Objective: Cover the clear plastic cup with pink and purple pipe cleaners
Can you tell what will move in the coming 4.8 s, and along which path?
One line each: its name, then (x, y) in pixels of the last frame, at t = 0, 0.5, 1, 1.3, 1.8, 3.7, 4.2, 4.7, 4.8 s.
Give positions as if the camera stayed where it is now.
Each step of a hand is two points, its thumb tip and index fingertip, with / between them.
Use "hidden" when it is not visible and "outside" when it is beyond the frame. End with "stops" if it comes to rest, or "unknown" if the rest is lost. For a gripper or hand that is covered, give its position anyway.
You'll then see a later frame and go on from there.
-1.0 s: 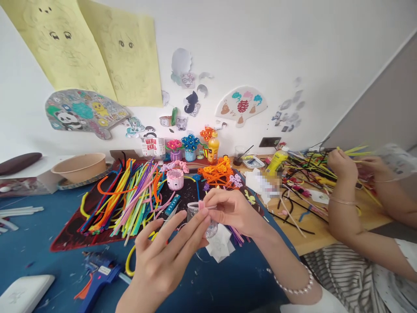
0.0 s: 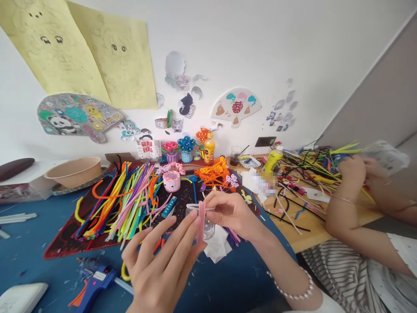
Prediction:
clear plastic cup with pink strip: (201, 221) (196, 210) (193, 210) (190, 214) (192, 222) (183, 184) (185, 185) stops
left hand: (196, 231)/(200, 221) (190, 216)/(192, 214) (187, 217)/(192, 216) (183, 225)/(191, 211) (184, 241)/(190, 220) unknown
right hand: (205, 216)/(204, 216) (199, 214)/(196, 216) (196, 215)/(193, 217) (194, 214)/(193, 216) (194, 214)/(195, 217) (181, 186)/(182, 184) (185, 190)/(183, 187) (186, 194)/(188, 176) (185, 194)/(189, 176)

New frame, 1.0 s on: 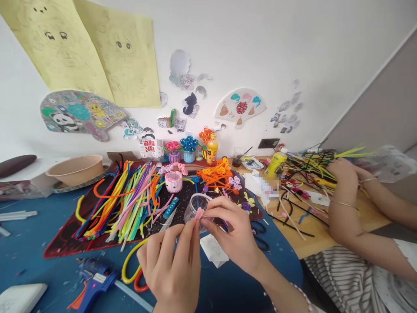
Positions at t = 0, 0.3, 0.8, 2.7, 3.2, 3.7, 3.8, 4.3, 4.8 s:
clear plastic cup with pink strip: (198, 214) (195, 218) (197, 226) (186, 185) (187, 186) (189, 186) stops
left hand: (192, 222)/(197, 221) (188, 230)/(197, 215) (188, 246)/(195, 225) unknown
right hand: (201, 220)/(198, 222) (199, 218)/(198, 220) (200, 219)/(200, 222) (183, 187)/(184, 185) (187, 191)/(185, 188) (188, 195)/(191, 176) stops

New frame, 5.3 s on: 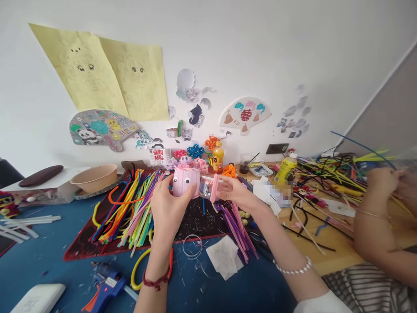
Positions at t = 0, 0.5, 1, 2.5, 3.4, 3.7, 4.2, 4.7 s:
clear plastic cup with pink strip: (209, 188) (209, 197) (209, 197) (202, 203) (216, 201) (214, 199) (200, 188) (200, 183)
pink cup with googly eyes: (186, 183) (182, 190) (180, 192) (172, 202) (184, 185) (183, 191) (184, 187) (184, 180)
left hand: (191, 184)/(175, 175) (189, 189)/(166, 178) (188, 191)/(165, 180) (178, 200)/(158, 191) (188, 187)/(181, 183) (187, 195)/(182, 192) (195, 200)/(201, 185) (196, 198)/(202, 188)
right hand: (213, 196)/(208, 178) (215, 204)/(206, 181) (216, 205)/(204, 188) (204, 214)/(200, 185) (223, 206)/(214, 191) (222, 201)/(211, 194) (200, 190)/(194, 177) (205, 186)/(202, 173)

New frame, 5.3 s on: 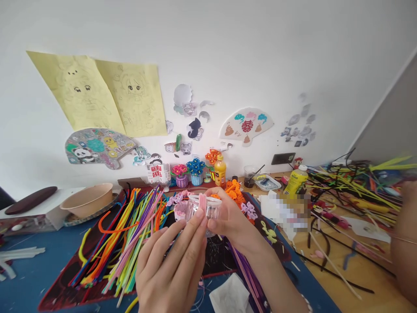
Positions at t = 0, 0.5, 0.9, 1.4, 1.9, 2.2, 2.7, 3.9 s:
clear plastic cup with pink strip: (203, 214) (204, 211) (204, 210) (205, 210) (207, 209) (207, 211) (206, 210) (218, 199)
left hand: (196, 235)/(205, 226) (194, 218)/(194, 196) (195, 212)/(197, 191) (198, 209)/(201, 192) (201, 208)/(205, 191) (200, 210)/(204, 193) (200, 211)/(204, 194) (198, 203)/(204, 191)
right hand: (208, 226)/(206, 199) (208, 220)/(204, 197) (207, 220)/(203, 196) (211, 219)/(205, 195) (213, 216)/(207, 195) (213, 217)/(207, 195) (213, 216)/(206, 195) (206, 204)/(223, 183)

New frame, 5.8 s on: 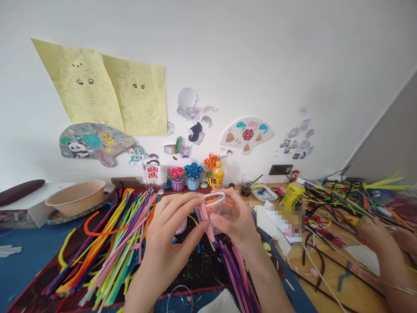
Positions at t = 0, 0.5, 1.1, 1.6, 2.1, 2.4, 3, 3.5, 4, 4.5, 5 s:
clear plastic cup with pink strip: (214, 213) (216, 210) (203, 236) (204, 252) (202, 281) (203, 293) (201, 302) (203, 298) outside outside outside
left hand: (202, 218)/(206, 203) (185, 232)/(221, 217) (192, 253)/(201, 237) outside (194, 301)/(192, 267) outside/(196, 273) outside/(197, 283) (197, 311)/(195, 269) (186, 309)/(182, 269) outside/(186, 292) outside/(190, 296)
right hand: (208, 216)/(213, 195) (219, 202)/(214, 197) (207, 231)/(202, 217) (206, 251)/(204, 242) (201, 280)/(200, 264) (202, 291)/(208, 270) (197, 299)/(205, 269) (200, 284)/(208, 279) (211, 307)/(200, 283) outside outside

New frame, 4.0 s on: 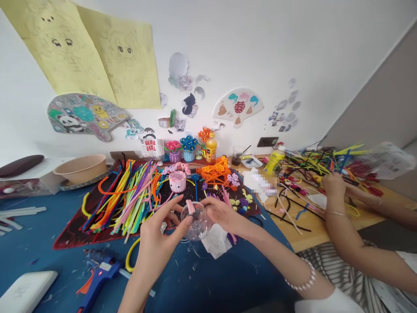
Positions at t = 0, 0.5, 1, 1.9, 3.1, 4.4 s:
clear plastic cup with pink strip: (195, 221) (198, 234) (199, 237) (201, 235) (186, 198) (186, 197)
left hand: (189, 216)/(184, 199) (189, 218)/(188, 211) (193, 218)/(191, 214) (196, 216)/(195, 219) (184, 205)/(188, 195) (202, 231)/(206, 234)
right hand: (205, 211)/(198, 209) (199, 263)/(190, 217) (204, 265)/(194, 221) (206, 258)/(195, 219) (227, 209)/(228, 215) (224, 211)/(225, 215)

